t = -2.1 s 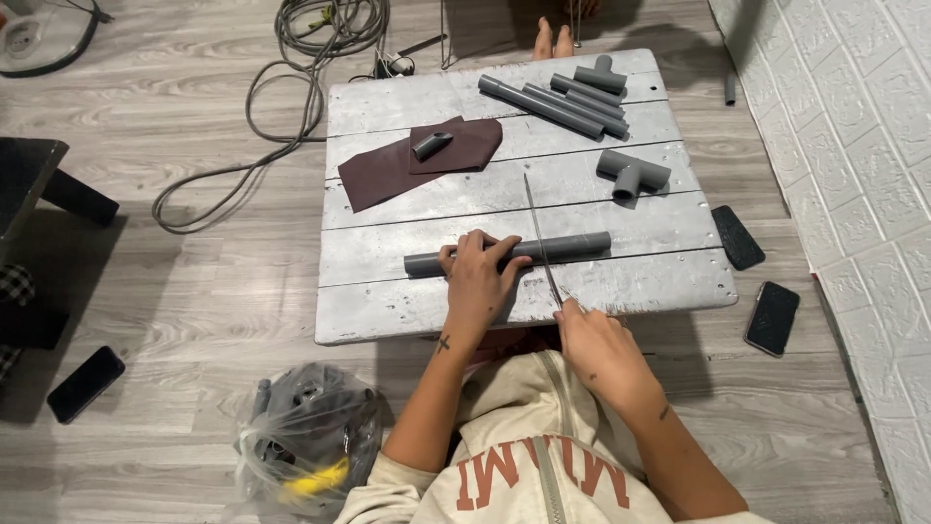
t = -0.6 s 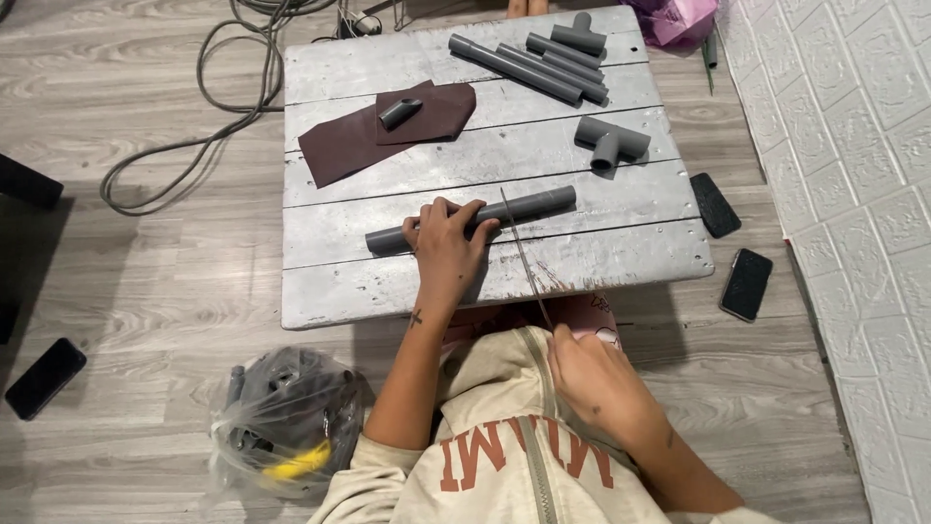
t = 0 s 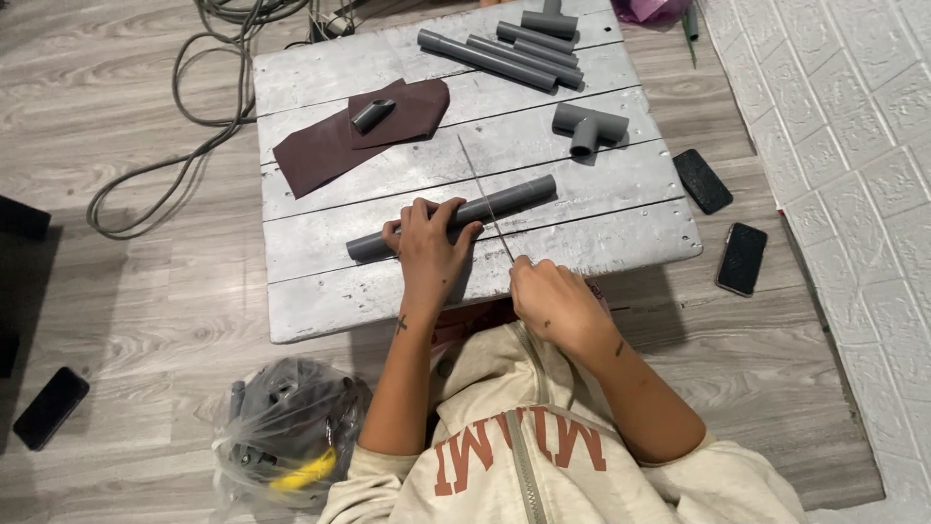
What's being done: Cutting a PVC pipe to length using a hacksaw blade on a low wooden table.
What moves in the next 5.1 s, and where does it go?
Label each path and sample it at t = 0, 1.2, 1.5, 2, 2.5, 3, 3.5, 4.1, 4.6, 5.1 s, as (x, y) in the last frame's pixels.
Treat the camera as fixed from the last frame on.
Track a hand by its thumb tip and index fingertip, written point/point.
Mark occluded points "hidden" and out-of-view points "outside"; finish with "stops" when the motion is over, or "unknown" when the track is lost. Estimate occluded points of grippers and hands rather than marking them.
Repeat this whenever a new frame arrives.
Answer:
thin hacksaw blade: (487, 204) (507, 249) (476, 185) (503, 245) (480, 198) (489, 226) (495, 239) (470, 183) (504, 260) (473, 186)
left hand: (477, 225)/(459, 205) (475, 221)/(452, 207) (475, 222)/(452, 209) (474, 221)/(450, 207) (472, 215)/(450, 204) (469, 219)/(449, 205) (470, 223)/(450, 208) (468, 224)/(450, 208) (460, 213)/(445, 206) (468, 219)/(449, 206)
right hand: (519, 280)/(527, 288) (557, 346)/(555, 331) (513, 263)/(517, 255) (534, 326)/(548, 338) (514, 269)/(522, 296) (515, 307)/(518, 290) (535, 332)/(545, 332) (511, 261)/(512, 257) (576, 355)/(562, 358) (515, 258)/(512, 243)

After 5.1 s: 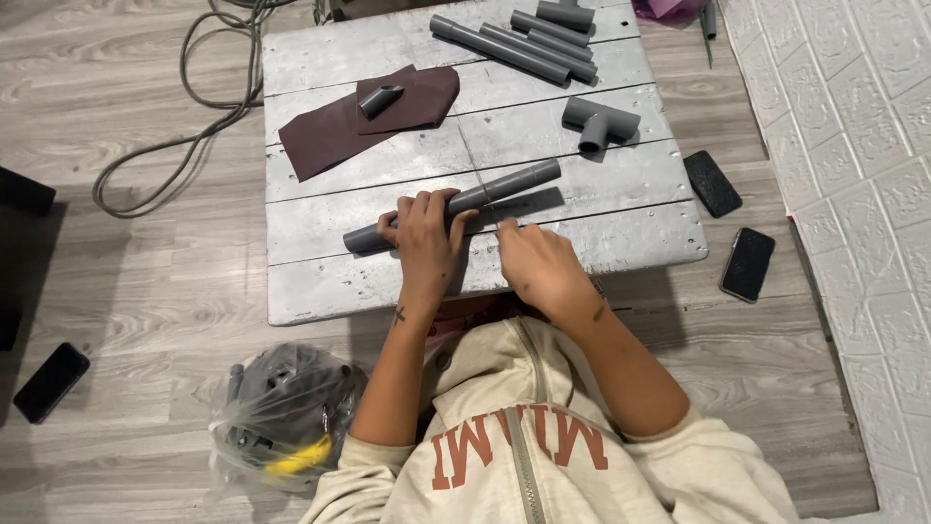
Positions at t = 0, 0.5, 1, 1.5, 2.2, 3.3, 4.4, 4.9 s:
long gray PVC pipe: (452, 205) (440, 202) (441, 199) (449, 206) (447, 202) (395, 8) (371, 38) (417, 97)
thin hacksaw blade: (480, 178) (495, 236) (504, 248) (503, 235) (461, 156) outside (454, 76) (474, 96)
left hand: (473, 211)/(455, 196) (465, 207)/(444, 194) (465, 204)/(443, 191) (474, 213)/(452, 197) (468, 210)/(449, 195) (447, 34)/(404, 2) (351, 32)/(359, 39) (401, 87)/(402, 105)
right hand: (518, 252)/(517, 237) (537, 326)/(546, 324) (548, 341)/(553, 345) (535, 316)/(546, 322) (494, 215)/(502, 220) (479, 25)/(498, 64) (482, 160)/(488, 187) (497, 183)/(506, 210)

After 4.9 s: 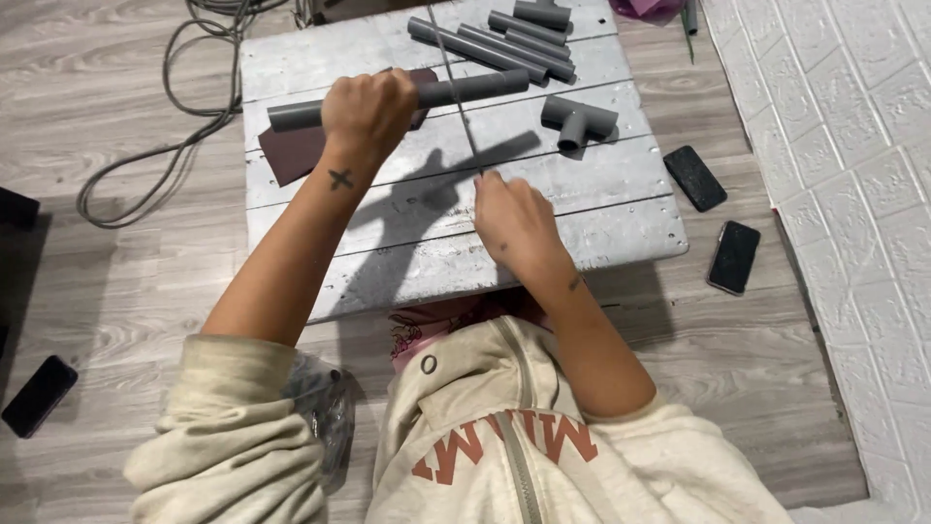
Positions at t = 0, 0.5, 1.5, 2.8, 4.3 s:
long gray PVC pipe: (400, 99) (340, 67) (421, 127) (365, 77) (406, 102)
thin hacksaw blade: (455, 96) (424, 96) (468, 64) (441, 104) (453, 124)
left hand: (384, 89)/(385, 108) (328, 58)/(335, 71) (406, 125)/(412, 116) (350, 84)/(353, 88) (395, 105)/(385, 120)
right hand: (481, 183)/(491, 210) (456, 180)/(465, 204) (476, 138)/(490, 162) (481, 194)/(498, 204) (471, 193)/(481, 208)

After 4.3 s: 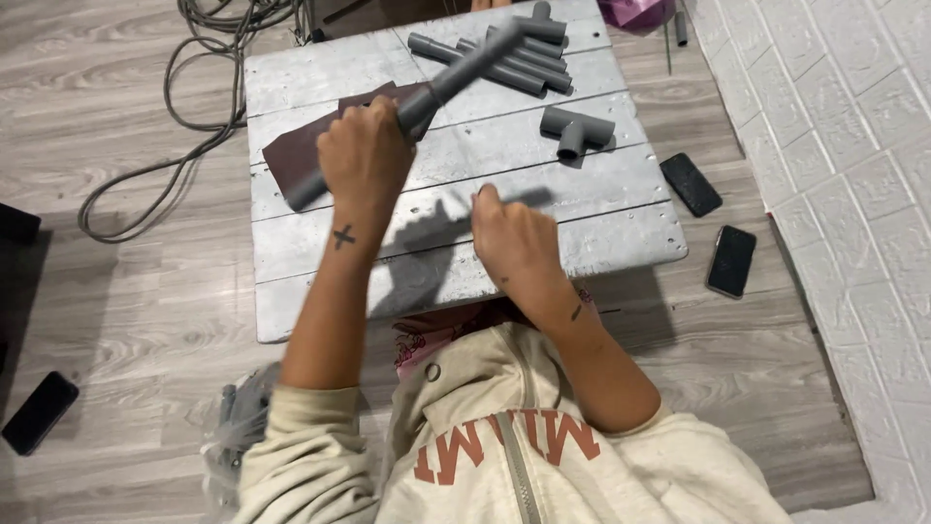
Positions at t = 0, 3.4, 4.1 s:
long gray PVC pipe: (407, 114) (438, 188) (436, 185)
thin hacksaw blade: (454, 134) (468, 168) (468, 168)
left hand: (397, 117)/(387, 131) (429, 158)/(428, 169) (429, 178)/(438, 159)
right hand: (473, 201)/(483, 215) (702, 437)/(658, 410) (502, 320)/(513, 328)

